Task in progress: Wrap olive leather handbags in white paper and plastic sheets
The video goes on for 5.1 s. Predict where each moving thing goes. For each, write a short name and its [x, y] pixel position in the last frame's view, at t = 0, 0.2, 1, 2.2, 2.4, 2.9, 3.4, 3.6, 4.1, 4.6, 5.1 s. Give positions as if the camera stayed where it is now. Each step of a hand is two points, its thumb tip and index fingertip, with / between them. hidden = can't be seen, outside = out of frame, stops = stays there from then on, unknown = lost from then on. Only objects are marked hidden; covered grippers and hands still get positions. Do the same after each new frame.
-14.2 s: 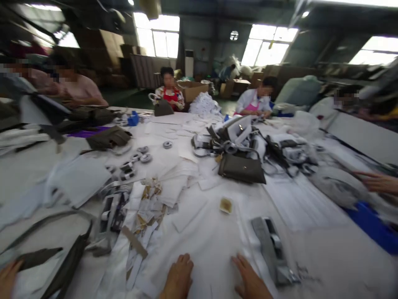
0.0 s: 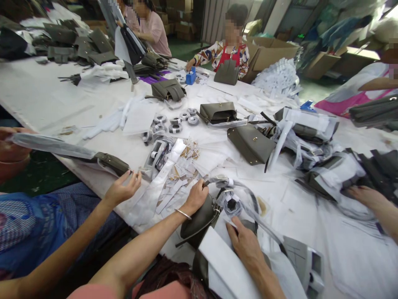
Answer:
olive leather handbag with gold clasp: [199, 220] [199, 210] [218, 151] [216, 156] stops
olive handbag with white protective wrap: [239, 266] [242, 266] [234, 259] [235, 258] [237, 259] [238, 253] [234, 248] [234, 244] [234, 236] [237, 244] [237, 241]
folded white rectangular paper pad: [225, 264] [226, 264] [222, 257] [227, 233] [231, 239] [237, 262] [230, 254] [230, 249] [229, 241] [232, 246] [233, 246]
left hand: [204, 187]/[206, 188] [205, 172]/[205, 174] [201, 147]/[201, 142] [210, 237]/[203, 218] [208, 237]/[203, 216] [215, 251]/[226, 237] [224, 275]/[238, 257] [230, 265]/[240, 259] [221, 251]/[237, 246] [225, 262]/[233, 246] [214, 246]/[220, 238]
right hand: [230, 226]/[227, 224] [230, 226]/[227, 227] [222, 218]/[221, 221] [225, 237]/[224, 219] [234, 253]/[231, 230] [228, 259]/[225, 240] [240, 294]/[243, 262] [242, 288]/[241, 260] [234, 268]/[238, 248] [226, 265]/[231, 250] [229, 265]/[228, 250]

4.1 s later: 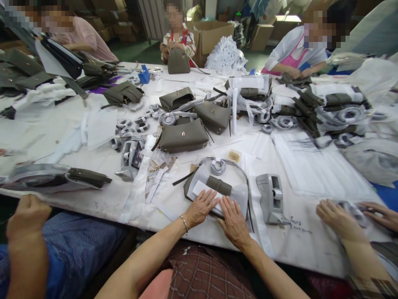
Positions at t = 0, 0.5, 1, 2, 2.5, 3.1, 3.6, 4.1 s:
narrow white foam strip: [235, 110] [235, 110] [235, 110] [235, 110] [233, 107] [237, 191] [200, 217] [200, 216]
left hand: [210, 209]/[220, 199] [212, 213]/[216, 200] [202, 207]/[206, 200] [235, 135]/[235, 128] [240, 126]/[237, 123] [199, 174]/[207, 173] [175, 211]/[183, 209] [189, 207]/[196, 205]
right hand: [222, 215]/[220, 199] [215, 216]/[214, 203] [218, 216]/[212, 204] unknown

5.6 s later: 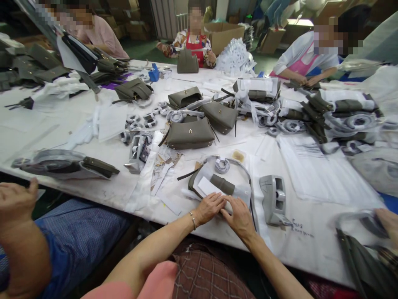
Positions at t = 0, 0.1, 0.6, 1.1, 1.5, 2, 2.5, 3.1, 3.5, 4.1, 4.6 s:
olive handbag with white protective wrap: [219, 191] [220, 191] [219, 191] [219, 191] [216, 190] [215, 187] [215, 188] [213, 187] [212, 191] [212, 186] [205, 161]
folded white rectangular paper pad: [211, 190] [212, 191] [219, 196] [218, 195] [216, 193] [215, 190] [213, 189] [207, 185] [209, 190] [205, 183] [194, 170]
long translucent plastic strip: [258, 203] [258, 203] [258, 203] [258, 203] [258, 203] [258, 203] [258, 203] [258, 203] [258, 203] [258, 195] [257, 196]
left hand: [222, 208]/[226, 203] [222, 209]/[226, 203] [223, 208]/[229, 204] [226, 211]/[230, 205] [225, 210]/[230, 204] [225, 206]/[228, 201] [223, 207]/[227, 200] [211, 200]/[220, 195] [214, 205]/[220, 201] [207, 197]/[215, 191] [196, 176]/[187, 165]
right hand: [224, 209]/[222, 199] [220, 204]/[216, 197] [253, 217]/[259, 213] [239, 218]/[236, 218] [242, 218]/[237, 216] [235, 204]/[232, 204] [230, 203]/[231, 204] [259, 198]/[257, 198] [240, 162]/[240, 156] [255, 173]/[255, 176] [255, 198]/[253, 196]

